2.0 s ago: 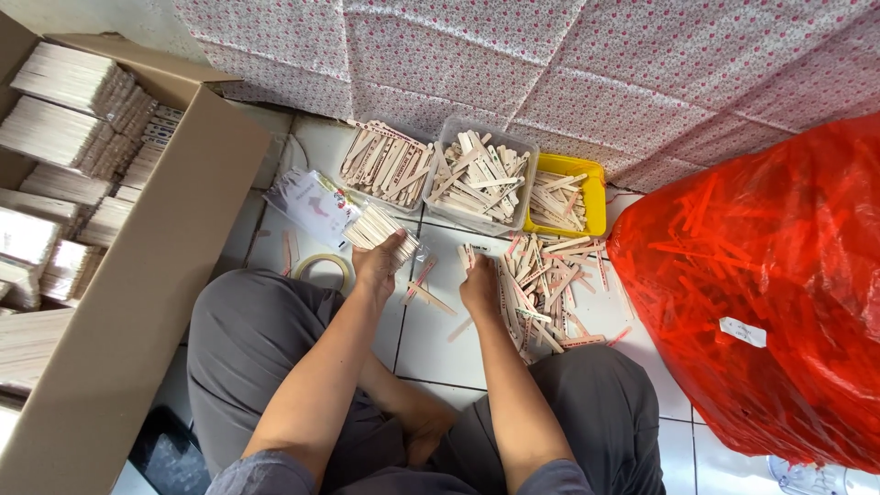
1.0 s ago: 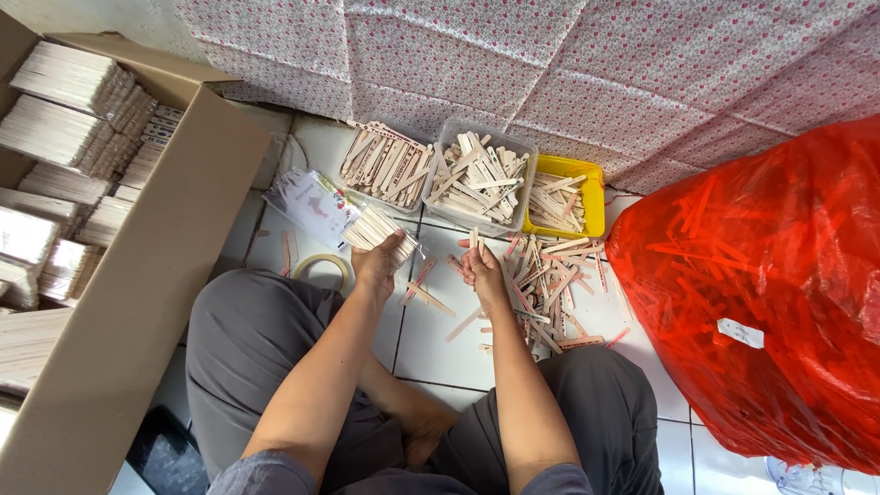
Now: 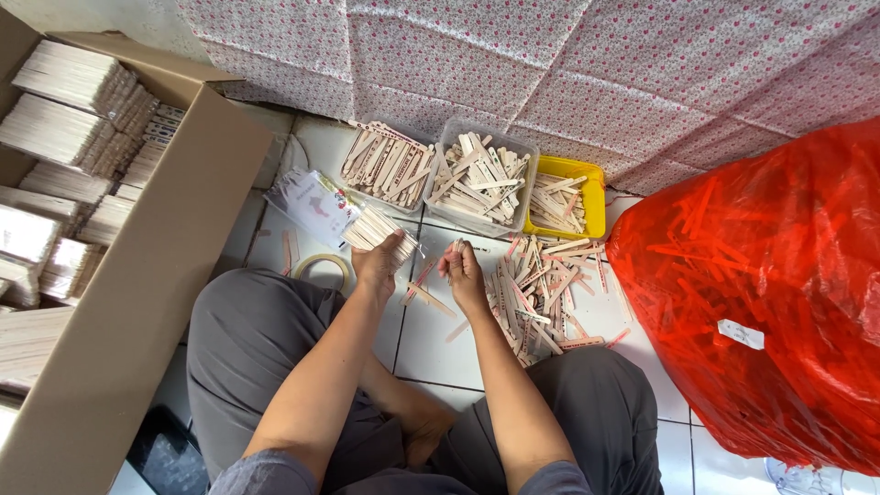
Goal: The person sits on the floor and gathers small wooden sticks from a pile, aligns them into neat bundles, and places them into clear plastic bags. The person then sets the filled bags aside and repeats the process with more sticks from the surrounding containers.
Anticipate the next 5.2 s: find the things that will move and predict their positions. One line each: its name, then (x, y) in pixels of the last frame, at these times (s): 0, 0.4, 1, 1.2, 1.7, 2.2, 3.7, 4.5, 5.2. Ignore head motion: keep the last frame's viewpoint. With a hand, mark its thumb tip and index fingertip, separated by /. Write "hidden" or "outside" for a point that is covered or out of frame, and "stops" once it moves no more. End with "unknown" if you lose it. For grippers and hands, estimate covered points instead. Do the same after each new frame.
clear plastic bag of wooden sticks: (380, 234) (379, 234) (379, 235) (380, 235) (394, 235) (395, 233) (401, 228) (407, 238) (421, 240)
plain wooden stick: (455, 252) (471, 253) (443, 254) (427, 267) (426, 259) (422, 259) (432, 259) (441, 264) hidden
left hand: (407, 232)/(374, 234) (407, 231)/(375, 234) (405, 232)/(373, 235) (405, 232)/(375, 235) (420, 237)/(395, 232) (421, 237)/(391, 230) (428, 237)/(393, 224) (433, 240)/(404, 229) (434, 237)/(419, 229)
right hand: (453, 248)/(445, 256) (482, 245)/(457, 265) (447, 252)/(438, 265) (426, 270)/(435, 280) (427, 267)/(437, 272) (423, 267)/(435, 273) (431, 267)/(444, 273) (442, 281)/(459, 263) (430, 269)/(451, 246)

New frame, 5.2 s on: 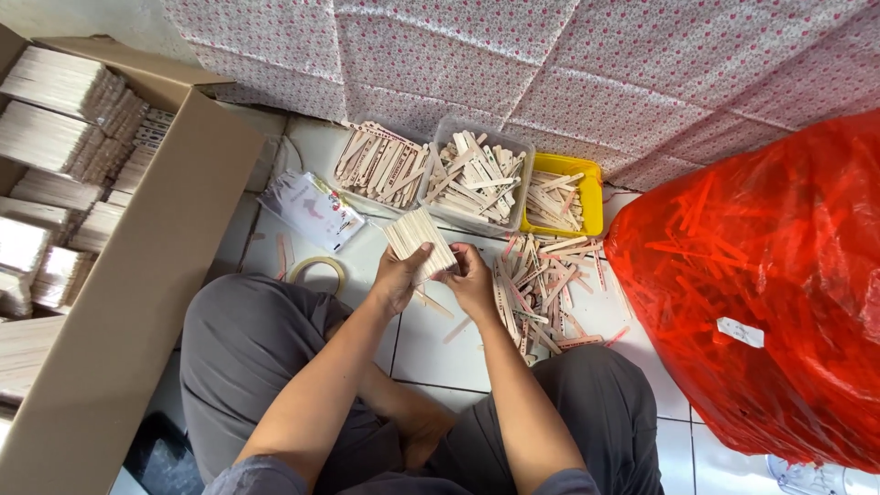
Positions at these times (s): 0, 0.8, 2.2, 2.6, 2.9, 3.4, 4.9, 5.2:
clear plastic bag of wooden sticks: (419, 243) (359, 195) (311, 160) (310, 160) (311, 161) (311, 159) (318, 161) (318, 162)
left hand: (433, 241)/(418, 232) (368, 197)/(357, 200) (303, 159)/(300, 164) (304, 160)/(302, 163) stops
right hand: (429, 273)/(450, 249) (415, 273)/(415, 245) (371, 176)/(378, 157) (364, 178)/(385, 163) (368, 171)/(384, 171) (373, 171)/(383, 174) (368, 169)/(375, 171) (371, 173)/(377, 179)

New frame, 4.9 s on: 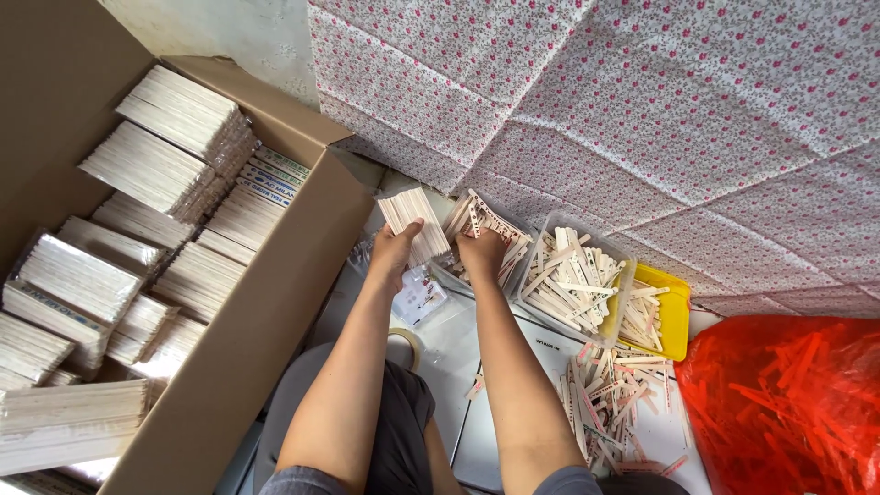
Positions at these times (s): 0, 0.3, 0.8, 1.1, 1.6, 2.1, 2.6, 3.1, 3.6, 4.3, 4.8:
clear plastic bag of wooden sticks: (413, 224) (414, 226) (411, 226) (411, 225) (410, 226) (431, 231) (473, 281) (481, 300) (500, 319) (494, 327) (510, 335)
pair of printed wooden sticks: (474, 221) (474, 226) (468, 223) (464, 221) (479, 230) (540, 295) (558, 381) (563, 386) (538, 388) (551, 385) (562, 371)
left hand: (409, 227)/(398, 223) (410, 227)/(398, 223) (409, 225)/(398, 222) (409, 226)/(398, 223) (407, 226)/(396, 224) (433, 243)/(430, 229) (471, 305)/(471, 287) (480, 320)/(479, 306) (508, 347)/(503, 329) (510, 337)/(498, 326) (530, 354)/(512, 337)
right hand: (458, 238)/(463, 241) (462, 244)/(464, 250) (456, 240)/(458, 245) (451, 239)/(453, 244) (472, 245)/(473, 250) (530, 311)/(519, 320) (558, 394)/(559, 393) (565, 401)/(563, 393) (543, 399)/(538, 392) (559, 403)/(546, 384) (569, 394)/(567, 363)

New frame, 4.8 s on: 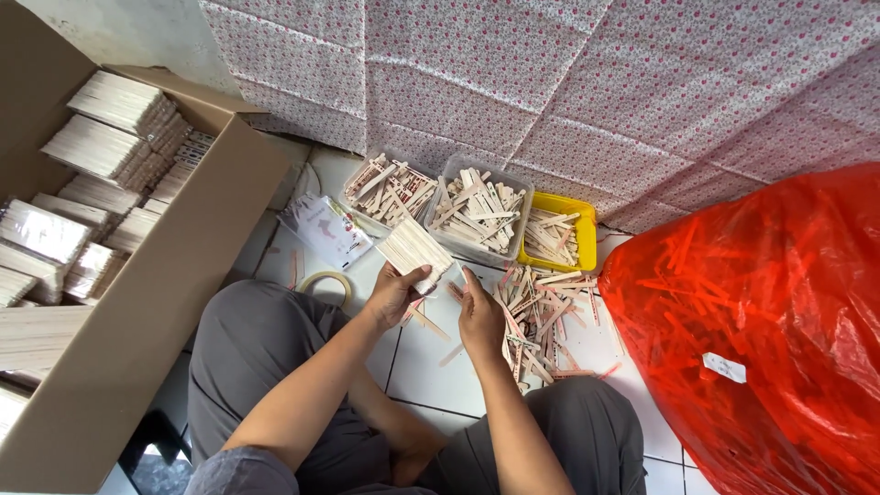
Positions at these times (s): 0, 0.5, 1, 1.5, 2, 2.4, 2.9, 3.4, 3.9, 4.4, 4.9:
clear plastic bag of wooden sticks: (414, 253) (398, 254) (402, 257) (405, 257) (404, 253) (417, 262) (426, 261) (423, 261) (426, 270) (420, 232) (414, 224)
pair of printed wooden sticks: (462, 276) (442, 273) (436, 269) (437, 272) hidden hidden hidden hidden hidden hidden hidden
left hand: (432, 265)/(420, 257) (424, 261)/(395, 246) (430, 261)/(399, 245) (429, 261)/(401, 247) (429, 260)/(402, 243) (444, 278)/(415, 251) (450, 282)/(432, 259) (445, 284)/(433, 264) (446, 285)/(441, 274) (425, 234)/(431, 243) (419, 223)/(424, 235)
right hand: (470, 295)/(466, 269) (451, 292)/(444, 268) (452, 294)/(446, 278) (450, 293)/(445, 282) (452, 291)/(443, 271) (457, 280)/(458, 277) (455, 284)/(455, 262) (443, 290)/(449, 275) (433, 301)/(447, 277) (403, 271)/(435, 241) (418, 247)/(430, 223)

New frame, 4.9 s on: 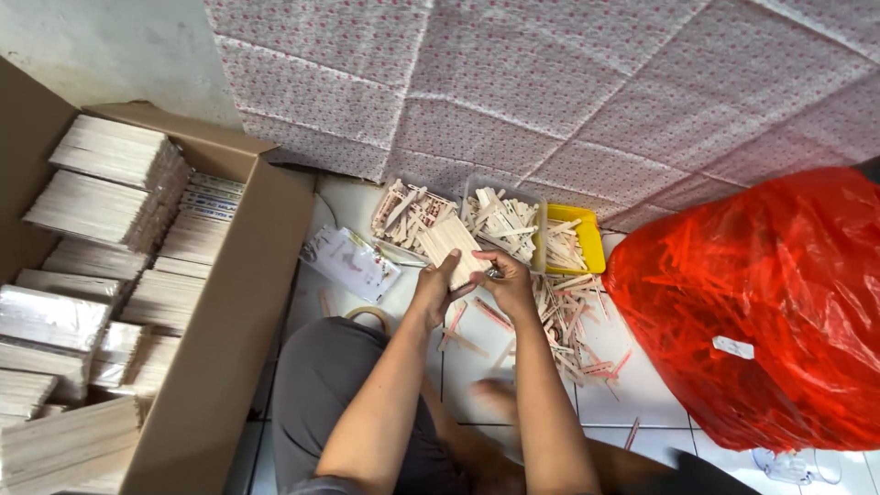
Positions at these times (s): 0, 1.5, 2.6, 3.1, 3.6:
clear plastic bag of wooden sticks: (454, 250) (463, 260) (429, 277) (434, 253) (436, 254)
left hand: (457, 248)/(459, 258) (478, 257)/(468, 272) (453, 278)/(432, 287) (465, 251)/(438, 261) (459, 258)/(453, 258)
right hand: (466, 274)/(473, 248) (486, 301)/(483, 285) (497, 320)/(496, 316) (491, 300)/(485, 289) (484, 304)/(480, 283)

